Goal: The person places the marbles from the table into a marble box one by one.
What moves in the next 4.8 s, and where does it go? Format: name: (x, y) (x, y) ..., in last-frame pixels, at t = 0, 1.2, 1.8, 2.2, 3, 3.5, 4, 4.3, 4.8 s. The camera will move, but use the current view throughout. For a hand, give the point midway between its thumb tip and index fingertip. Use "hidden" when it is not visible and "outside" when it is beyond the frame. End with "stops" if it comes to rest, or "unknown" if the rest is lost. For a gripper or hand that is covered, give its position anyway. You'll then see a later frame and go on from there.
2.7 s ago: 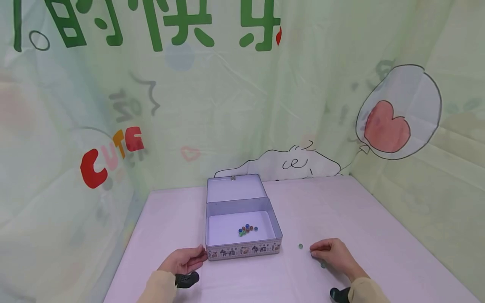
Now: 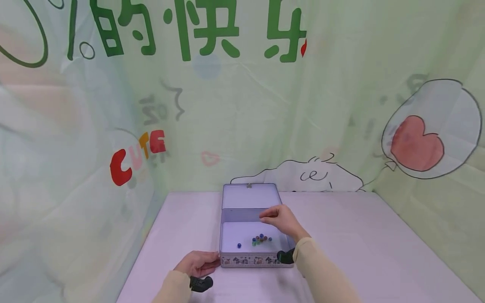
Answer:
pale green glass marble: (341, 285) (341, 285) (340, 285) (340, 261) (285, 224) (270, 227) (261, 246) stops
right hand: (272, 218) (350, 276) (351, 284) (350, 260) (295, 222) (280, 226) (281, 225) (292, 225) (328, 235)

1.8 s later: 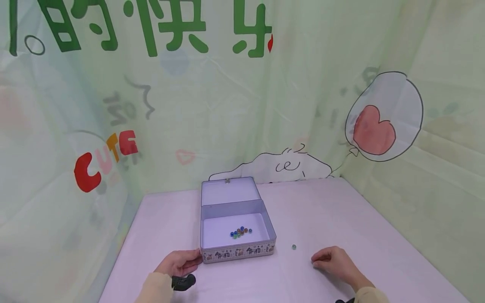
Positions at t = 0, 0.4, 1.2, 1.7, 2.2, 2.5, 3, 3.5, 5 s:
pale green glass marble: (314, 265) (313, 243) (261, 214) (247, 219) (240, 237) stops
pale green glass marble: (294, 247) (294, 247) (294, 247) (294, 247) (294, 247) (294, 247) (294, 247) (294, 247) (269, 216)
right hand: (324, 262) (322, 241) (272, 212) (258, 217) (259, 216) (269, 215) (302, 221) (306, 239) (278, 214)

